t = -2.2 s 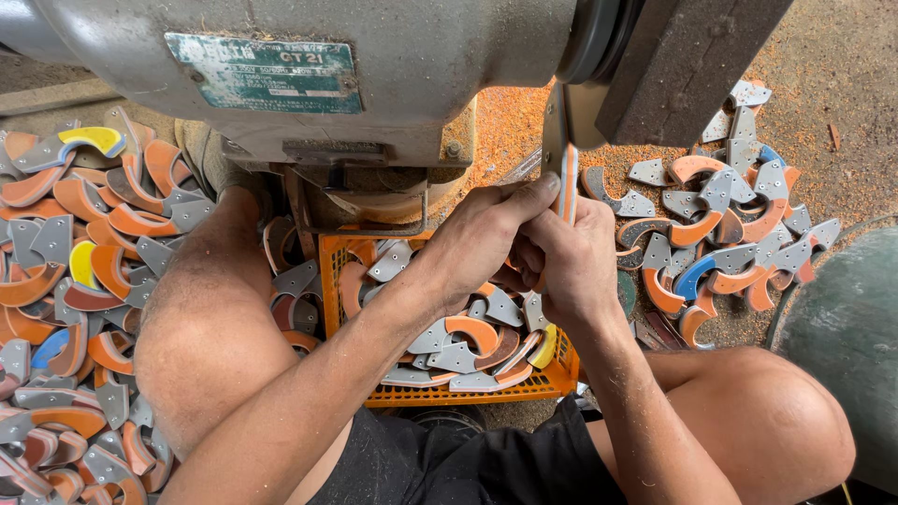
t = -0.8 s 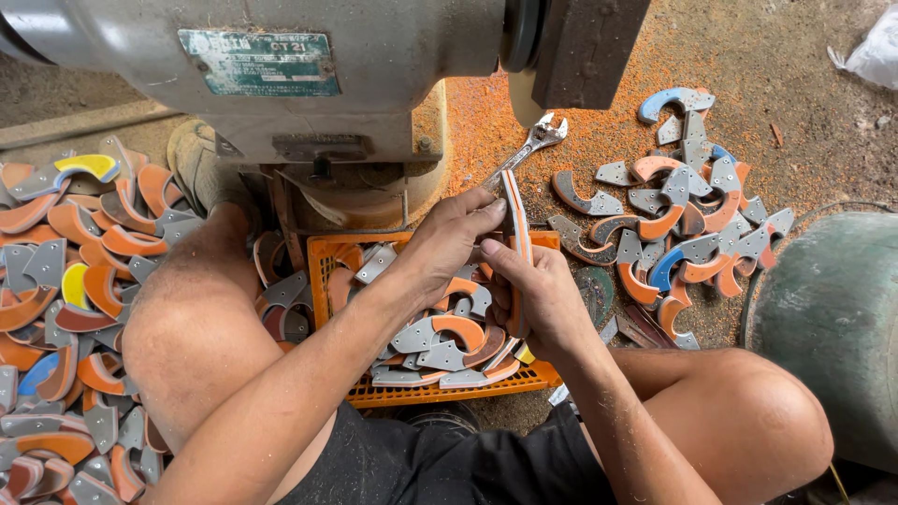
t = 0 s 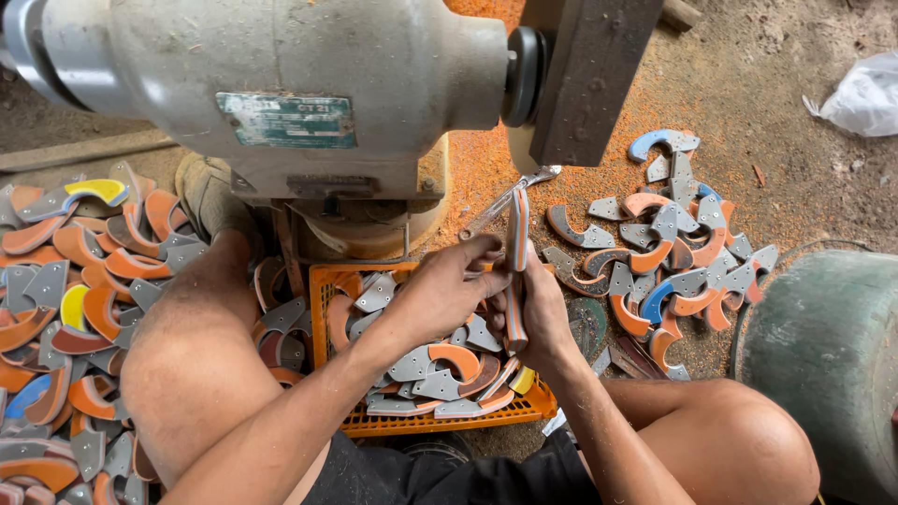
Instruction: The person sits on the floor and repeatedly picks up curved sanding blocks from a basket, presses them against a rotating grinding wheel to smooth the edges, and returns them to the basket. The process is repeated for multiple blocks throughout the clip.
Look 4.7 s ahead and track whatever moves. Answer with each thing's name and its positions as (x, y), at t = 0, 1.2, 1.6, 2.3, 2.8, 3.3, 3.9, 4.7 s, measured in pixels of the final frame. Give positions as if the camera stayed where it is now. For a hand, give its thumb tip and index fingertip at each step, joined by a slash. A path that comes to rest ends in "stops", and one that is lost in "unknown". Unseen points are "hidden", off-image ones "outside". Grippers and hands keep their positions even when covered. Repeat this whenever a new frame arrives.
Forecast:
curved orange and gray layered block: (516, 267) (520, 254) (518, 251) (520, 244) (521, 240) (523, 236) (525, 229) (528, 222)
left hand: (509, 275)/(508, 254) (508, 260)/(518, 254) (507, 257)/(515, 254) (509, 252)/(517, 255) (509, 250)/(516, 255) (510, 245)/(516, 247) (513, 239)/(521, 242) (517, 232)/(521, 250)
right hand: (533, 242)/(498, 272) (532, 231)/(505, 274) (528, 229)/(504, 272) (525, 228)/(507, 266) (526, 223)/(511, 270) (524, 229)/(513, 268) (530, 223)/(517, 266) (534, 216)/(513, 254)

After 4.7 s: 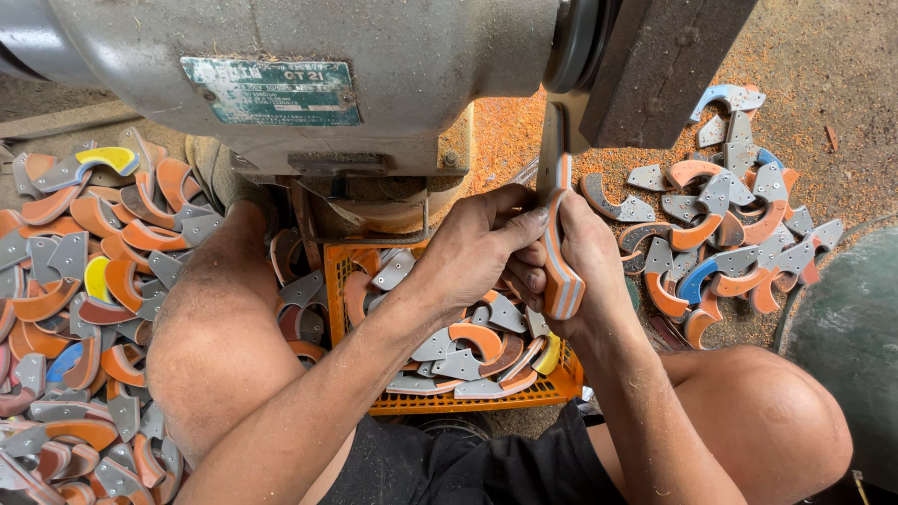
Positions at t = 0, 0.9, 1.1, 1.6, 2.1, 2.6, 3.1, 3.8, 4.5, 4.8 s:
curved orange and gray layered block: (557, 198) (560, 189) (561, 187) (562, 182) (564, 181) (564, 181) (565, 177) (572, 174) (571, 174) (549, 197)
left hand: (544, 210)/(548, 230) (548, 201)/(558, 214) (547, 199)/(556, 214) (546, 190)/(558, 204) (547, 186)/(562, 199) (549, 183)/(565, 199) (550, 177)/(563, 196) (561, 164)/(574, 186) (555, 162)/(568, 190) (538, 193)/(543, 219)
right hand: (565, 190)/(538, 235) (564, 181)/(541, 211) (568, 175)/(545, 216) (574, 165)/(548, 208) (573, 162)/(549, 208) (578, 161)/(548, 201) (573, 162)/(554, 200) (578, 143)/(560, 186) (573, 153)/(561, 186) (557, 167)/(536, 206)

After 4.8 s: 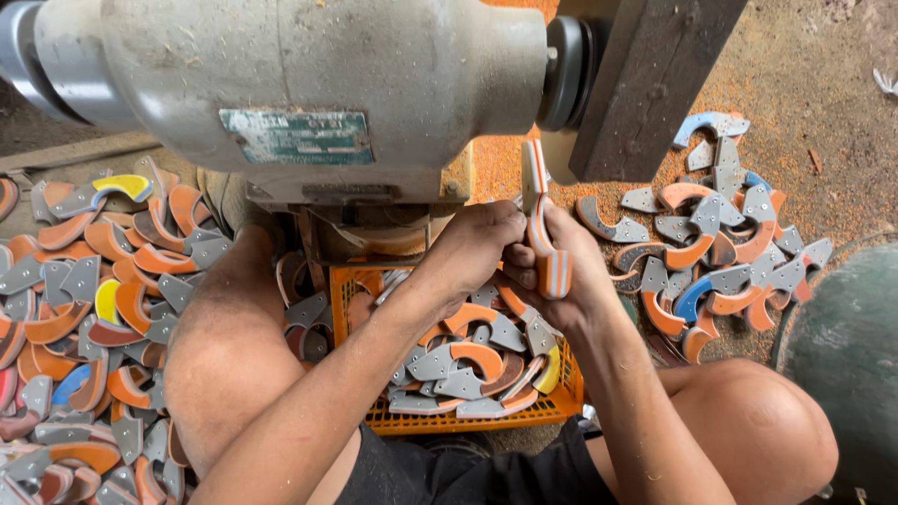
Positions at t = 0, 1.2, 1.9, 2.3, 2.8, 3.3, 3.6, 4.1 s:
curved orange and gray layered block: (537, 213) (540, 236) (547, 197) (548, 185) (550, 183) (506, 255) (473, 281) (473, 281)
left hand: (527, 209)/(532, 234) (548, 279)/(528, 275) (541, 224)/(536, 243) (539, 211)/(536, 236) (540, 203)/(534, 236) (517, 245)/(482, 220) (426, 315)/(420, 299) (318, 329)/(315, 334)
right hand: (543, 186)/(525, 222) (508, 273)/(499, 292) (519, 227)/(517, 260) (521, 218)/(517, 246) (518, 211)/(519, 239) (468, 290)/(471, 304) (454, 352)/(463, 314) (484, 342)/(488, 300)

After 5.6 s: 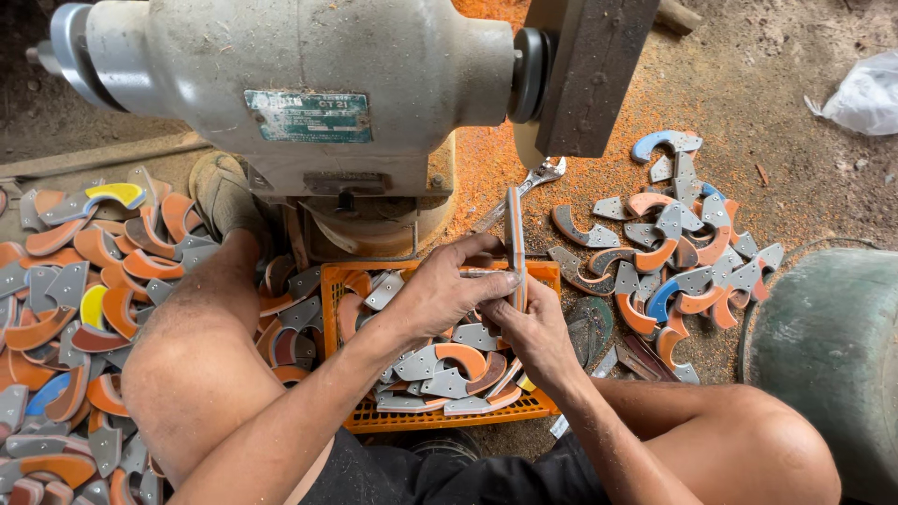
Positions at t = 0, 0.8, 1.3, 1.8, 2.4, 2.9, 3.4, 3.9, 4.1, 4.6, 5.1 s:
curved orange and gray layered block: (516, 255) (534, 247) (533, 245) (533, 242) (533, 238) (534, 232) (538, 225) (540, 217) (539, 214) (538, 208) (539, 202)
left hand: (512, 282)/(512, 259) (516, 265)/(526, 296) (515, 265)/(529, 293) (516, 261)/(527, 295) (514, 258)/(525, 292) (516, 248)/(526, 290) (521, 240)/(528, 285) (522, 232)/(527, 282) (522, 229)/(529, 278) (521, 223)/(526, 274) (523, 213)/(526, 265)
right hand: (491, 300)/(488, 303) (506, 274)/(507, 309) (503, 273)/(506, 309) (504, 271)/(507, 307) (504, 268)/(511, 306) (505, 264)/(513, 296) (511, 256)/(517, 289) (511, 251)/(519, 281) (512, 247)/(518, 277) (510, 242)/(517, 270) (512, 231)/(516, 257)

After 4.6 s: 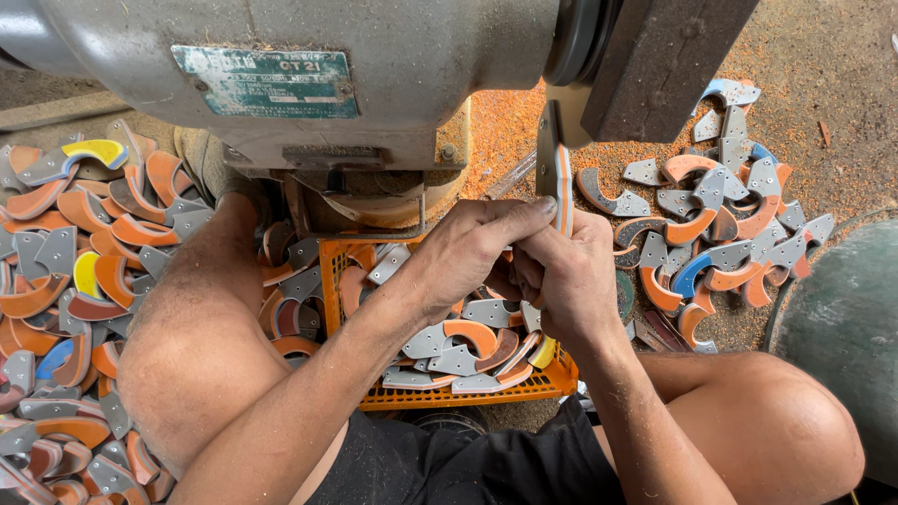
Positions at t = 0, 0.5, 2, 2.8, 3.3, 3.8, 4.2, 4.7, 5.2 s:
curved orange and gray layered block: (560, 182) (561, 176) (523, 241) (540, 238) (541, 232) (540, 223) (543, 221) (546, 215) (546, 207)
left hand: (537, 204)/(541, 260) (541, 190)/(541, 250) (513, 226)/(514, 225) (530, 244)/(540, 230) (526, 232)/(541, 228) (526, 229)/(539, 226) (528, 226)/(540, 225) (531, 224)/(540, 223) (532, 219)/(541, 224)
right hand: (524, 222)/(530, 256) (526, 210)/(530, 241) (540, 231)/(516, 226) (555, 210)/(520, 254) (557, 201)/(525, 247) (551, 199)/(529, 259) (556, 194)/(534, 259) (555, 197)/(535, 254) (550, 201)/(531, 241)

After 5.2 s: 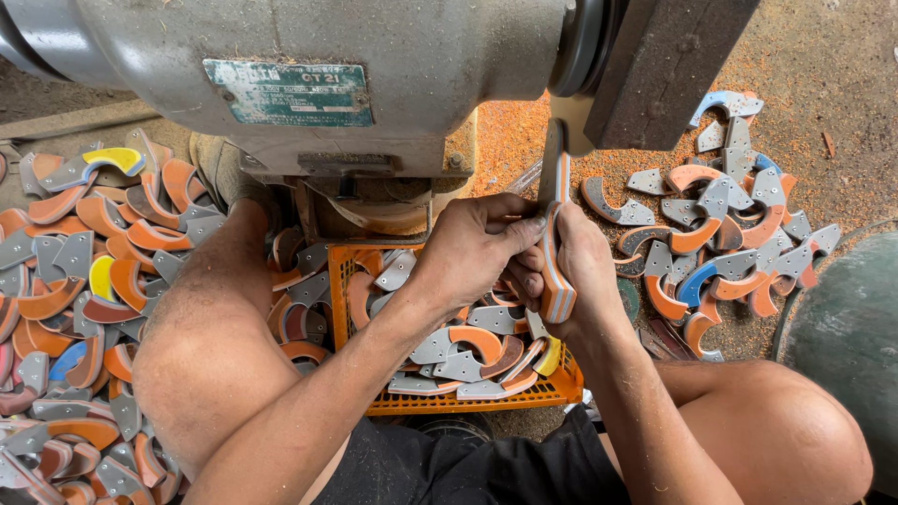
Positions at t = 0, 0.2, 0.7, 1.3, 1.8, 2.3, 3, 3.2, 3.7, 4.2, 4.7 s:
curved orange and gray layered block: (554, 210) (554, 208) (559, 200) (562, 191) (562, 188) (564, 186) (566, 186) (567, 186) (545, 240) (553, 238) (555, 230)
left hand: (540, 221)/(548, 227) (540, 218)/(545, 231) (548, 212)/(551, 223) (547, 206)/(553, 212) (546, 201)/(552, 207) (548, 198)/(551, 206) (551, 194)/(557, 199) (553, 192)/(558, 199) (531, 248)/(541, 230) (537, 245)/(551, 234) (541, 232)/(550, 223)
right hand: (558, 205)/(539, 243) (560, 199)/(537, 234) (566, 186)/(539, 213) (566, 182)/(539, 206) (573, 174)/(546, 207) (574, 167)/(557, 214) (583, 165)/(555, 209) (580, 165)/(552, 200) (553, 217)/(514, 250) (564, 215)/(533, 260) (565, 204)/(536, 255)

